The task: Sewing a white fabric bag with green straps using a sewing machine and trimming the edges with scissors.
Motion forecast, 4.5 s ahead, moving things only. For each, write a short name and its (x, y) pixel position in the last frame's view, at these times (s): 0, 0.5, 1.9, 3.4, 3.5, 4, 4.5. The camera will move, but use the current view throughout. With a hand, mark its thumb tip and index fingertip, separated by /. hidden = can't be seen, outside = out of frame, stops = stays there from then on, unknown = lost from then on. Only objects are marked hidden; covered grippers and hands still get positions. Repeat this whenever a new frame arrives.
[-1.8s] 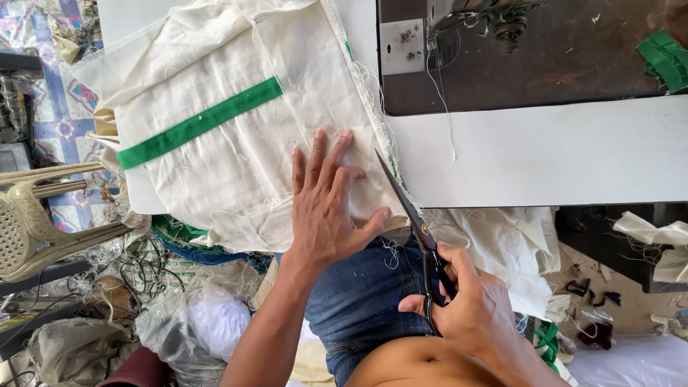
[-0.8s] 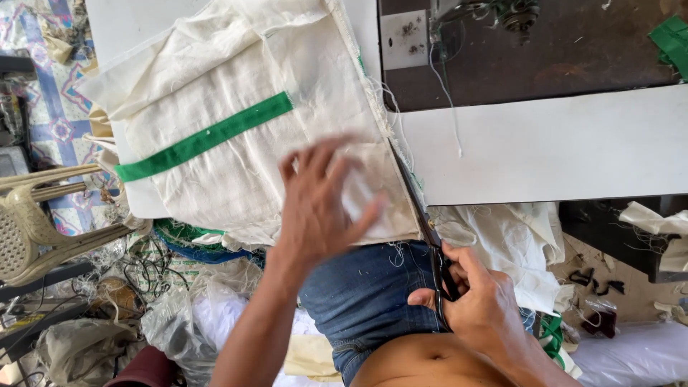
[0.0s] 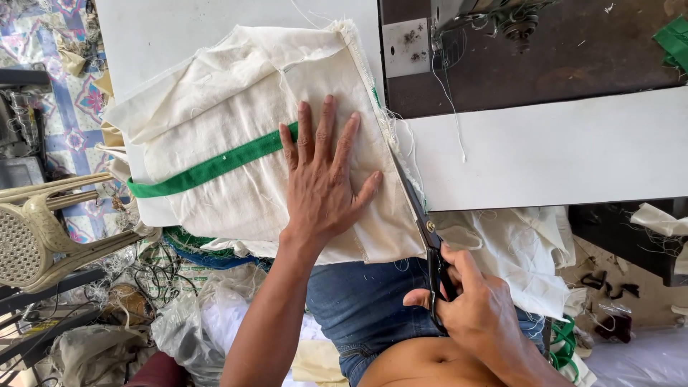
black-handled tailor scissors: (430, 229) (432, 230) (427, 221) (425, 217) (427, 216) (425, 211) (425, 204)
white fabric bag with green straps: (269, 148) (280, 165) (292, 185) (288, 186) (289, 186) (293, 200) (298, 201)
left hand: (381, 172)/(356, 113) (392, 193)/(366, 139) (398, 216)/(375, 164) (378, 159)/(366, 116) (377, 160)/(366, 116) (388, 185)/(380, 141) (390, 190)/(382, 145)
right hand: (413, 298)/(441, 254) (410, 308)/(444, 252) (402, 296)/(442, 241) (424, 274)/(435, 247) (404, 281)/(435, 246) (397, 281)/(436, 235) (411, 269)/(433, 236)

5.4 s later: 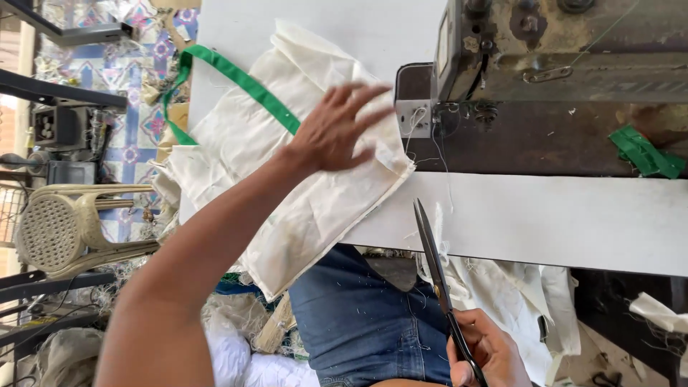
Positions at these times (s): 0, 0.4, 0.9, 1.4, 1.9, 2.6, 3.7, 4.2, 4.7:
black-handled tailor scissors: (444, 292) (446, 290) (407, 252) (442, 284) (439, 271) (454, 294) (426, 273) (424, 273) (419, 269)
white fabric bag with green straps: (285, 167) (284, 169) (268, 172) (270, 175) (269, 173) (271, 176) (270, 173) (275, 174) (282, 175)
left hand: (366, 152)/(400, 119) (379, 115)/(372, 120) (344, 200)/(346, 201) (353, 207)/(348, 188) (360, 216)/(360, 199) (369, 215)/(371, 219) (371, 219)/(373, 216) (374, 228)/(376, 227) (377, 235)/(376, 232)
right hand: (447, 364)/(446, 327) (452, 353)/(452, 320) (405, 311)/(415, 272) (441, 342)/(446, 318) (452, 327)/(446, 305) (455, 353)/(461, 319) (407, 343)/(441, 291) (405, 344)/(440, 285) (397, 333)/(428, 287)

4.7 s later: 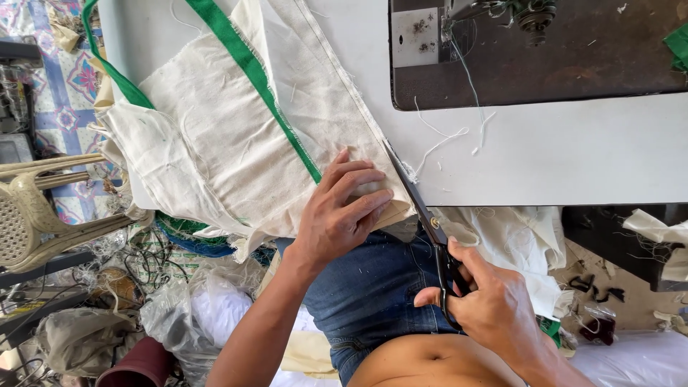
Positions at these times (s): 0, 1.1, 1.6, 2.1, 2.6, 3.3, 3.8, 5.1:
black-handled tailor scissors: (434, 226) (427, 221) (425, 216) (425, 219) (423, 215) (421, 219) (420, 219) (415, 211)
white fabric bag with green straps: (258, 134) (272, 136) (265, 142) (269, 151) (279, 160) (281, 179) (284, 182) (289, 194)
left hand: (389, 197)/(389, 194) (400, 223)/(399, 216) (364, 129)/(340, 70) (370, 142)/(340, 82) (376, 157)/(350, 99) (384, 183)/(360, 125) (390, 193)/(364, 135) (397, 214)/(371, 156)
right hand: (416, 297)/(446, 245) (407, 293)/(438, 244) (403, 292)/(441, 235) (407, 291)/(433, 241) (399, 289)/(433, 237) (399, 297)/(432, 243) (397, 294)/(430, 244) (393, 291)/(429, 233)

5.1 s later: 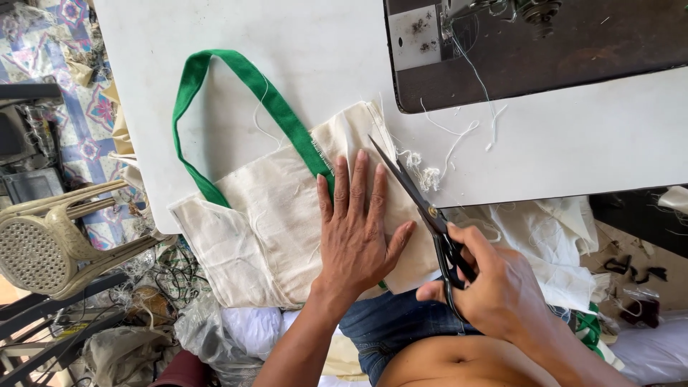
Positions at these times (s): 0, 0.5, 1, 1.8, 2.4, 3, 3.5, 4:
black-handled tailor scissors: (432, 214) (429, 214) (425, 203) (423, 189) (427, 192) (553, 240) (648, 169) outside
white fabric bag with green straps: (303, 215) (303, 211) (300, 216) (295, 217) (304, 214) (289, 140) stops
left hand: (413, 221)/(381, 165) (414, 219)/(380, 165) (414, 224)/(383, 170) (416, 229)/(386, 173) (409, 220)/(378, 166) (443, 122)/(444, 52) (476, 254)/(458, 218) (457, 199)/(442, 188)
right hand: (417, 297)/(448, 234) (408, 288)/(442, 236) (403, 280)/(441, 223) (403, 262)/(433, 218) (412, 256)/(437, 211) (543, 305)/(546, 262) (627, 249)/(656, 201) (646, 132)/outside

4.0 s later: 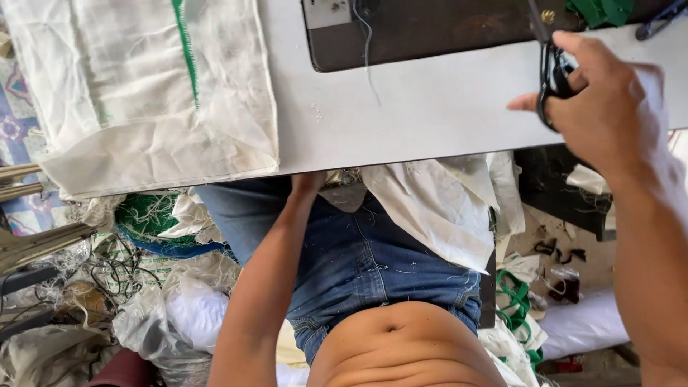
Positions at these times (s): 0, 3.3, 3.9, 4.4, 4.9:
black-handled tailor scissors: (549, 38) (512, 41) stops
cream and white cloth piece: (430, 210) hidden hidden (373, 269) (171, 147)

